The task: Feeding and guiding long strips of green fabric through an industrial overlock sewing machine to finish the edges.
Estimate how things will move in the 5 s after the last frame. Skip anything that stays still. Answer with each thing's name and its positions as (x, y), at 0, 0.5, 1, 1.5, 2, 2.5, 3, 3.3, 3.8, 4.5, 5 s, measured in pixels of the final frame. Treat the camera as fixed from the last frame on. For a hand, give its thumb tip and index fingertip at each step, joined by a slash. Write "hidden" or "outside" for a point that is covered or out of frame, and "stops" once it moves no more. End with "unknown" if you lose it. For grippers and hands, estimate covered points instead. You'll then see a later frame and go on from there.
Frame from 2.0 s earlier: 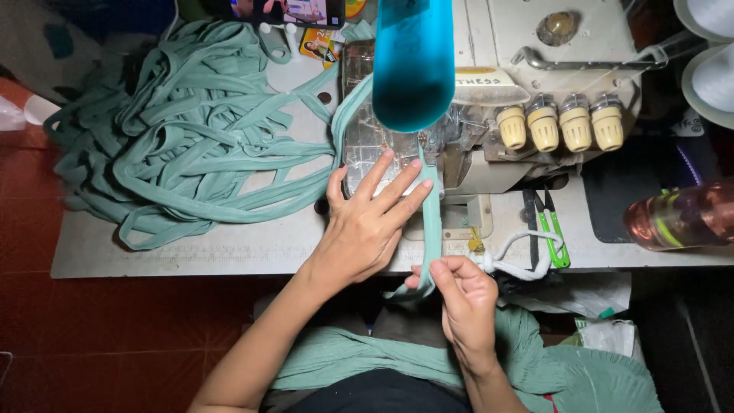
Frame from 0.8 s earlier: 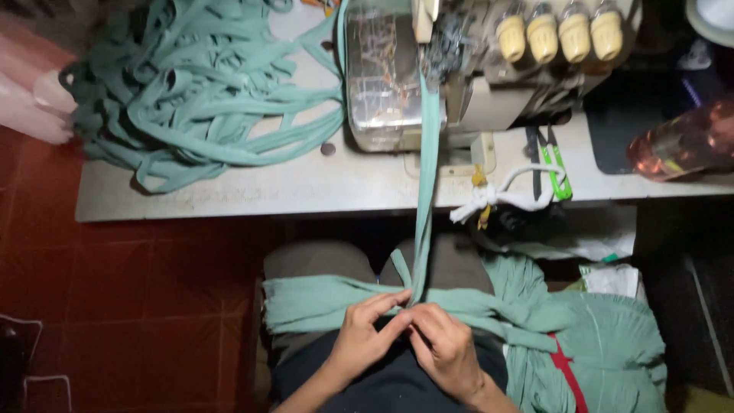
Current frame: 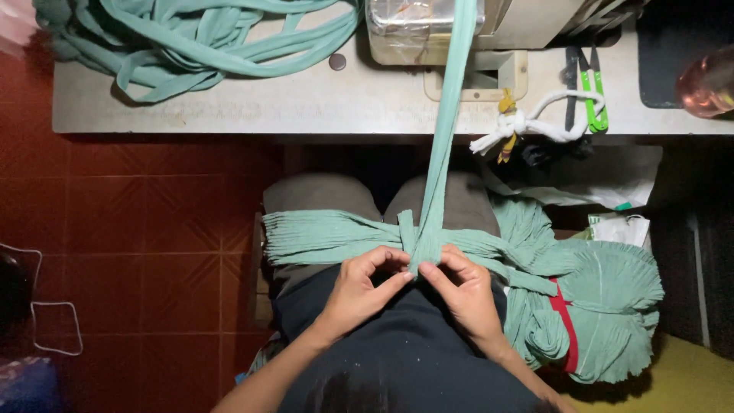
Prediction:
green fabric strip: (445, 143) (441, 146) (447, 129) (469, 128) (467, 108) (465, 88) (466, 44) (459, 39) (451, 52) (457, 86) (449, 103)
left hand: (410, 276)/(409, 262) (417, 281)/(415, 279) (426, 282)/(431, 279) (414, 87)/(455, 54) (431, 45)/outside (419, 28)/outside (440, 37)/(471, 6) (445, 41)/(470, 3) (436, 50)/outside (441, 147)/(432, 144) (422, 190)/(420, 186)
right hand: (422, 266)/(416, 263) (423, 283)/(428, 262) (433, 275)/(426, 271) (481, 320)/(466, 327) (458, 246)/(469, 255) (455, 177)/(463, 180) (462, 86)/(459, 90) (458, 44)/(456, 48) (461, 69)/(455, 62) (447, 160)/(437, 158) (432, 197)/(431, 200)

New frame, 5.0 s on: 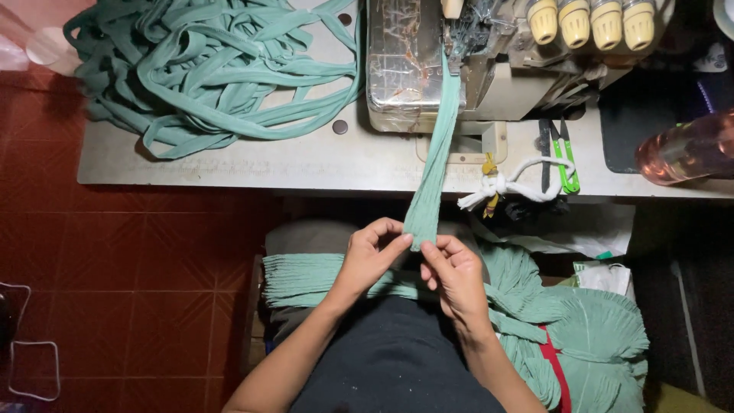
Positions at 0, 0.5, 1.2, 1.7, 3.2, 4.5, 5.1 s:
green fabric strip: (437, 161) (439, 165) (440, 167) (449, 162) (455, 77) outside outside
left hand: (413, 237)/(411, 233) (410, 255)/(411, 250) (425, 284)/(425, 275) (418, 205)/(421, 198) (424, 100)/(445, 88) (333, 265)/(326, 266) (282, 283)/(276, 277)
right hand: (422, 243)/(422, 246) (420, 252)/(425, 250) (431, 270)/(426, 256) (445, 268)/(450, 266) (466, 95)/(457, 79) (371, 265)/(370, 257) (337, 269)/(344, 277)

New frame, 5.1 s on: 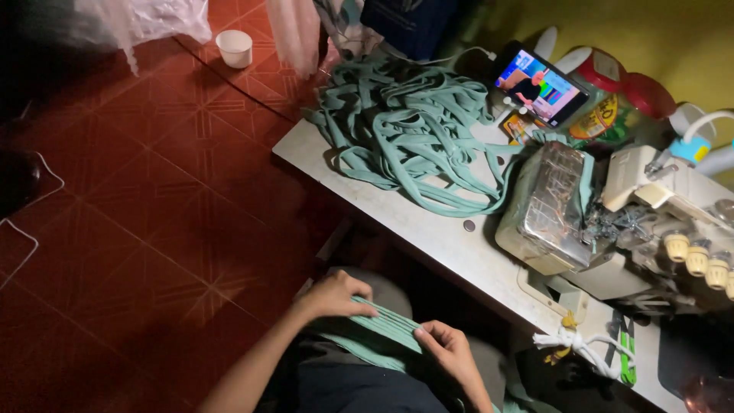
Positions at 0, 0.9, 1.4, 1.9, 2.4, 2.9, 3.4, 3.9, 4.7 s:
green fabric strip: (392, 325) (369, 304) (348, 295) (434, 330) (444, 327) (524, 314) (579, 290) stops
left hand: (375, 314)/(367, 306) (330, 288)/(327, 278) (326, 271)/(326, 270) (366, 301)/(365, 303) (377, 236)/(387, 229) (483, 204)/(483, 198) (615, 275)/(614, 270) (580, 217)/(579, 222) (568, 221)/(561, 221)
right hand: (417, 330)/(417, 341) (414, 312)/(414, 308) (377, 301)/(380, 285) (379, 314)/(370, 280) outside outside (550, 298)/(553, 282) (579, 342)/(578, 330) (603, 349)/(604, 353)

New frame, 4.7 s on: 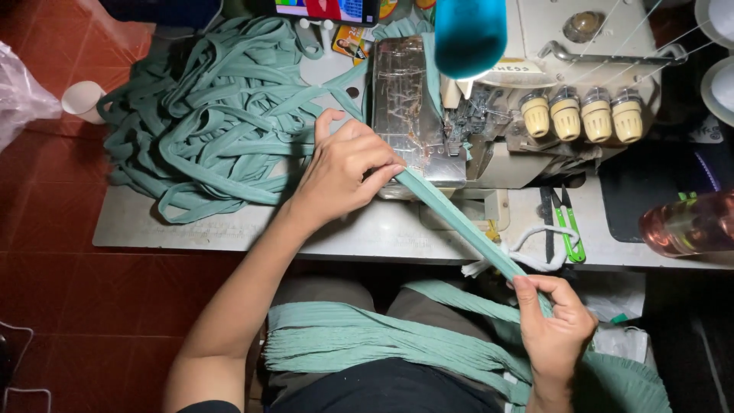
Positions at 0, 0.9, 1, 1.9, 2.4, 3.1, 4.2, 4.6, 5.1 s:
green fabric strip: (464, 227) (437, 253) (440, 252) (451, 225) (452, 188) (442, 243) (439, 264) (447, 271) (453, 266)
left hand: (402, 167)/(398, 169) (418, 198)/(454, 176) (425, 190)/(455, 167) (423, 201)/(445, 167) (419, 198)/(455, 166) (394, 275)/(413, 258) (416, 360)/(415, 332) (412, 359)/(419, 329) (419, 195)/(451, 187)
right hand: (521, 277)/(525, 280) (421, 322)/(435, 327) (423, 320)/(440, 323) (445, 276)/(437, 281) (453, 201)/(438, 201) (433, 311)/(438, 306) (419, 365)/(425, 373) (439, 396)/(425, 399) (447, 375)/(436, 386)

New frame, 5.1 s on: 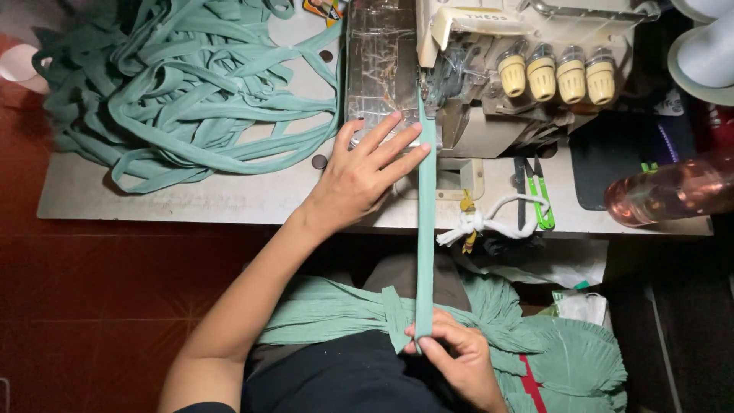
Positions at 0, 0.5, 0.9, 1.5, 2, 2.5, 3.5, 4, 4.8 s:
green fabric strip: (425, 229) (423, 201) (424, 167) (421, 162) (421, 198) (420, 204) (423, 211) (429, 215) (420, 162)
left hand: (392, 157)/(424, 148) (397, 164)/(424, 149) (402, 176)/(426, 148) (397, 165)/(424, 135) (372, 247)/(388, 232) (401, 294)/(406, 267) (390, 290)/(398, 251) (391, 152)/(426, 139) (402, 155)/(421, 143)
right hand: (420, 337)/(409, 348) (417, 254)/(411, 251) (422, 193)/(416, 189) (419, 167)/(417, 162) (406, 268)/(412, 251) (398, 296)/(403, 309) (407, 311)/(397, 300) (419, 314)/(411, 326) (413, 189)/(408, 193)

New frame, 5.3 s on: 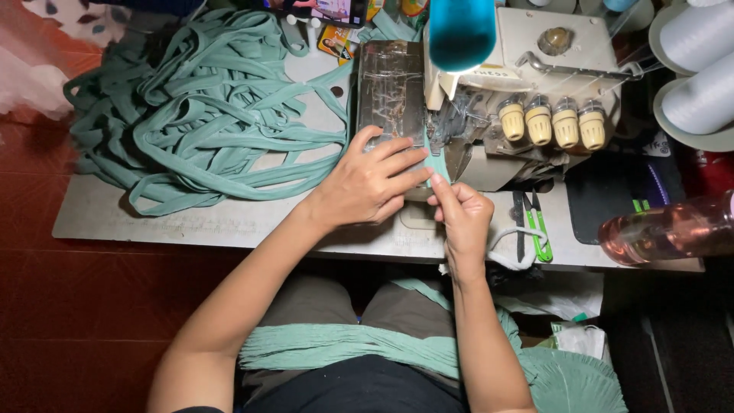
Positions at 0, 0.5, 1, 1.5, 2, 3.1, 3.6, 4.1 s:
green fabric strip: (436, 166) (444, 154) hidden hidden hidden hidden hidden hidden
green fabric strip: hidden hidden hidden (438, 298) (367, 313) (362, 300) (428, 222) (443, 214)
left hand: (407, 185)/(430, 172) (436, 185)/(452, 154) (353, 267)/(370, 264) (423, 303)/(436, 287) (276, 322)/(270, 322) (368, 296)/(379, 275) (412, 142)/(426, 132) (377, 166)/(401, 154)
right hand: (434, 176)/(430, 201) (460, 168)/(447, 204) (418, 287)/(430, 313) (430, 295)/(438, 292) (463, 303)/(462, 308) (375, 309)/(365, 285) (451, 279)/(461, 236) (468, 263)/(473, 260)

